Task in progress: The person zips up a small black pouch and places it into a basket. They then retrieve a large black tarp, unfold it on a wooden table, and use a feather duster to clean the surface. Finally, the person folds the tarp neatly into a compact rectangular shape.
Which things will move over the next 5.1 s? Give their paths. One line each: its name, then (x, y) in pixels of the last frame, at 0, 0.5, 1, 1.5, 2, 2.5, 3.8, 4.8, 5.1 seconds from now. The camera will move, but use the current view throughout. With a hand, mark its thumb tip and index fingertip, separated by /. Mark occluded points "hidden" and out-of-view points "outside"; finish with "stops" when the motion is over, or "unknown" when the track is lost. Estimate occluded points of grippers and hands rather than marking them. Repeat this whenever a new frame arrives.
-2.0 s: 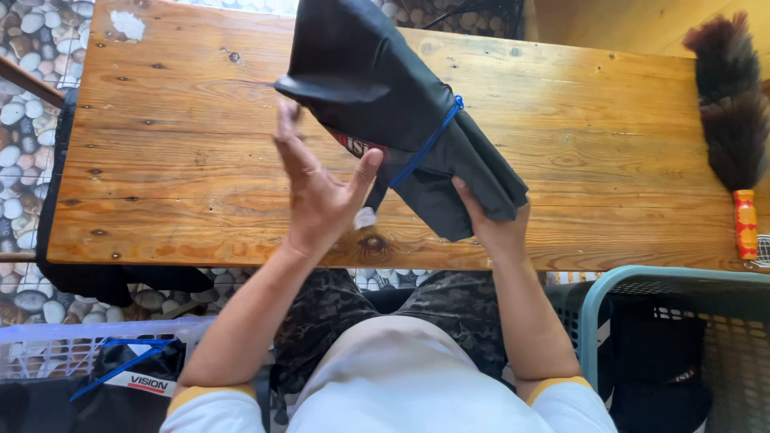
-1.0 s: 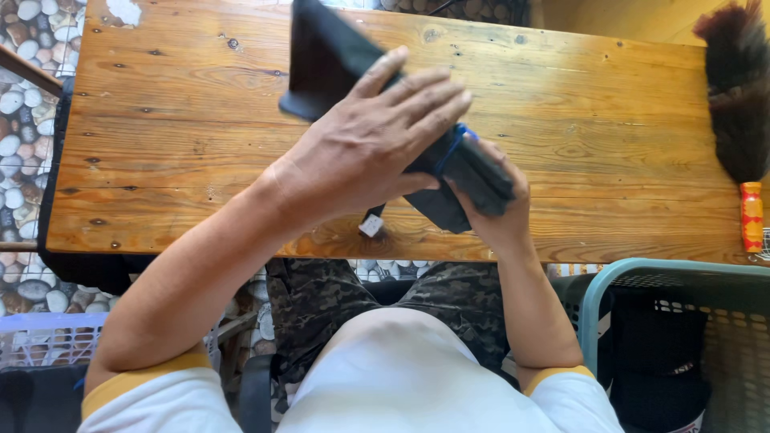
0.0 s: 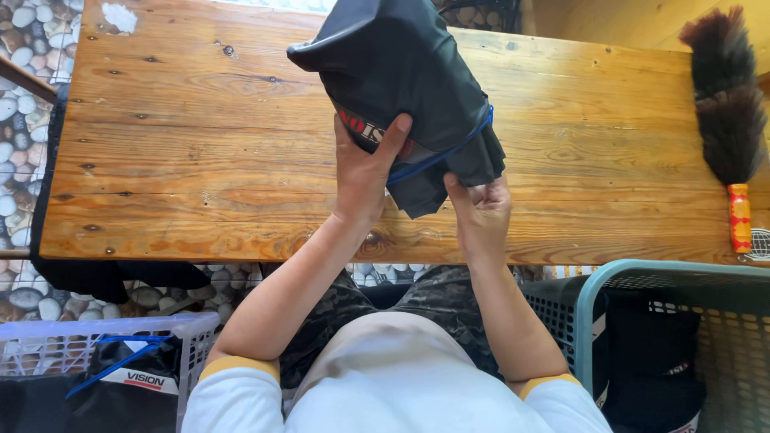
black pouch with blue zipper: (397, 78) (402, 105) (385, 96) (455, 156) stops
folded black tarp: (455, 172) (462, 180) (460, 146) (477, 114) (481, 132) (465, 119) (483, 118) stops
left hand: (420, 113)/(376, 92) (428, 154)/(382, 125) (408, 132)/(379, 119) (456, 164)/(445, 112) (447, 156)/(448, 119) (446, 149)/(434, 128) (450, 133)/(437, 128) stops
right hand: (447, 178)/(467, 155) (441, 159)/(451, 153) (410, 153)/(435, 126) (478, 143)/(473, 125) (476, 171)/(475, 105) (481, 151)/(480, 129) (485, 162)/(519, 115) (470, 176)/(482, 138) (473, 177)/(486, 145)

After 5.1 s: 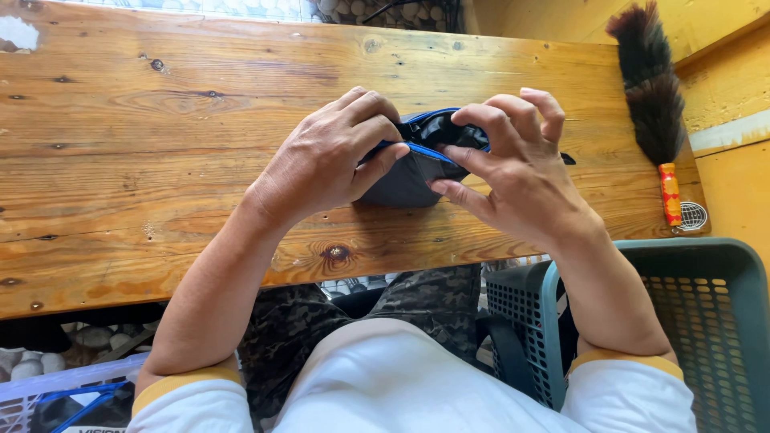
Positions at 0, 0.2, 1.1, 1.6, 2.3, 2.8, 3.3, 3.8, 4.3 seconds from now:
black pouch with blue zipper: (415, 168) (414, 169) (404, 171) (402, 171) (396, 173) (395, 173) (398, 176) (395, 178) (393, 180)
folded black tarp: (438, 131) (435, 128) (426, 127) (403, 131) (404, 132) (398, 135) hidden hidden hidden
left hand: (409, 149)/(394, 145) (406, 147)/(392, 143) (404, 150)/(388, 146) (390, 162)/(376, 123) (387, 161)/(373, 151) (387, 158)/(371, 150) (387, 160)/(372, 160) (384, 159)/(378, 142) (383, 157)/(378, 141)
right hand: (433, 188)/(442, 153) (431, 184)/(444, 143) (413, 187)/(420, 140) (414, 178)/(417, 152) (407, 175)/(422, 153) (404, 160)/(422, 155) (399, 158)/(394, 138) (401, 154)/(401, 146) (405, 156)/(399, 130)

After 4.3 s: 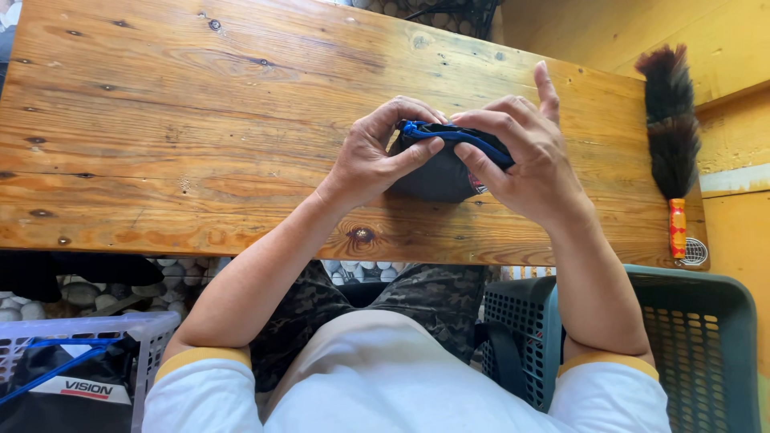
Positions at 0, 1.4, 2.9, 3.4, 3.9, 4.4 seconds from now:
black pouch with blue zipper: (443, 166) (437, 172) (420, 188) (419, 187) (419, 180) (431, 165)
left hand: (438, 143)/(435, 126) (436, 142)/(435, 134) (422, 146)/(431, 128) (423, 143)/(412, 140) (436, 146)/(434, 129) (428, 134)/(429, 113)
right hand: (456, 146)/(458, 119) (446, 150)/(425, 129) (396, 143)/(425, 122) (405, 129)/(388, 106) (418, 114)/(414, 101) (461, 104)/(454, 90)

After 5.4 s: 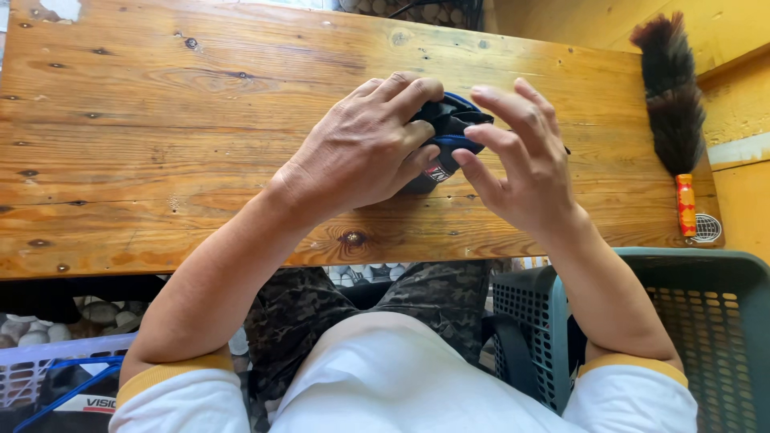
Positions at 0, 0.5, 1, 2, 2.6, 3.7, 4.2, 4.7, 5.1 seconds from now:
left hand: (441, 151)/(419, 136) (441, 146)/(421, 136) (441, 146)/(419, 137) (442, 147)/(425, 135) (441, 145)/(424, 140) (443, 148)/(433, 119) (432, 142)/(412, 128) (430, 147)/(414, 131) (428, 144)/(428, 116)
right hand: (454, 154)/(469, 133) (431, 162)/(454, 126) (431, 172)/(452, 145) (427, 164)/(448, 139) (440, 158)/(459, 140) (443, 154)/(462, 146) (443, 151)/(462, 142) (436, 153)/(437, 120) (437, 143)/(442, 130)

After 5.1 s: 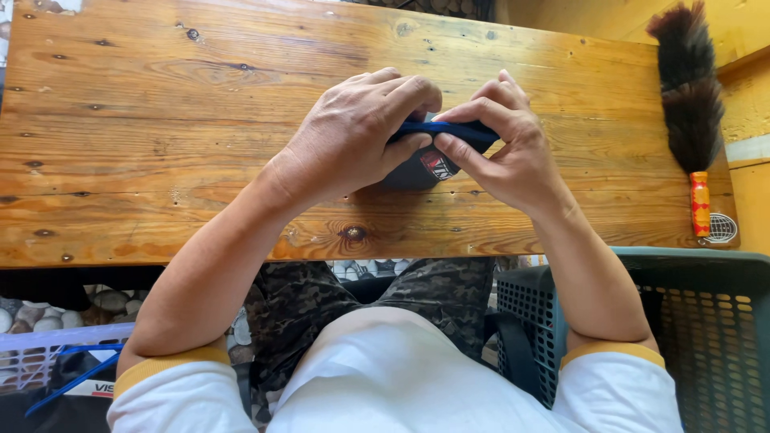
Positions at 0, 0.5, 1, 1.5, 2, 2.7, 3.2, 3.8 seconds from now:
black pouch with blue zipper: (423, 156) (410, 150) (407, 148) (420, 152) (411, 151) (440, 158) (438, 150) (462, 120)
left hand: (427, 140)/(427, 111) (407, 129)/(419, 78) (383, 99)/(375, 103) (383, 106)/(386, 116) (374, 99)/(386, 100) (432, 111)/(439, 112) (464, 109)/(485, 48) (448, 127)/(442, 63)
right hand: (437, 139)/(442, 125) (438, 132)/(439, 120) (437, 132)/(437, 121) (436, 136)/(441, 123) (435, 136)/(436, 125) (435, 142)/(452, 97) (443, 125)/(460, 108) (494, 114)/(508, 71)

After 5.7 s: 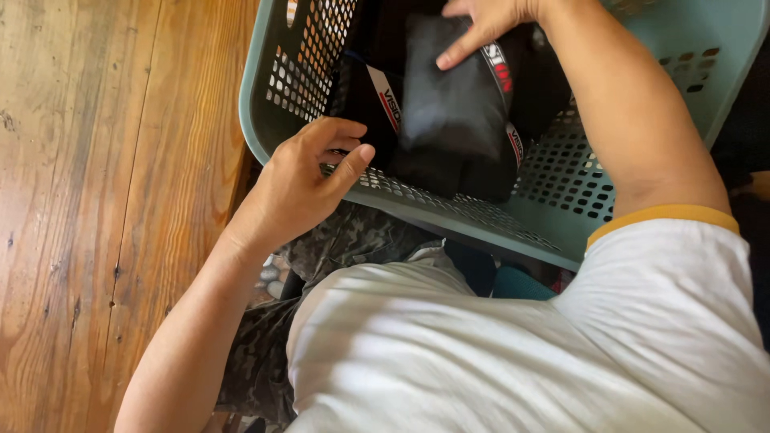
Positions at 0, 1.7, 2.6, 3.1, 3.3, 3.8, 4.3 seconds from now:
left hand: (368, 150)/(367, 132) outside outside outside outside outside outside/(187, 422)
right hand: (442, 64)/(448, 15) outside (60, 143)/(27, 124) unknown

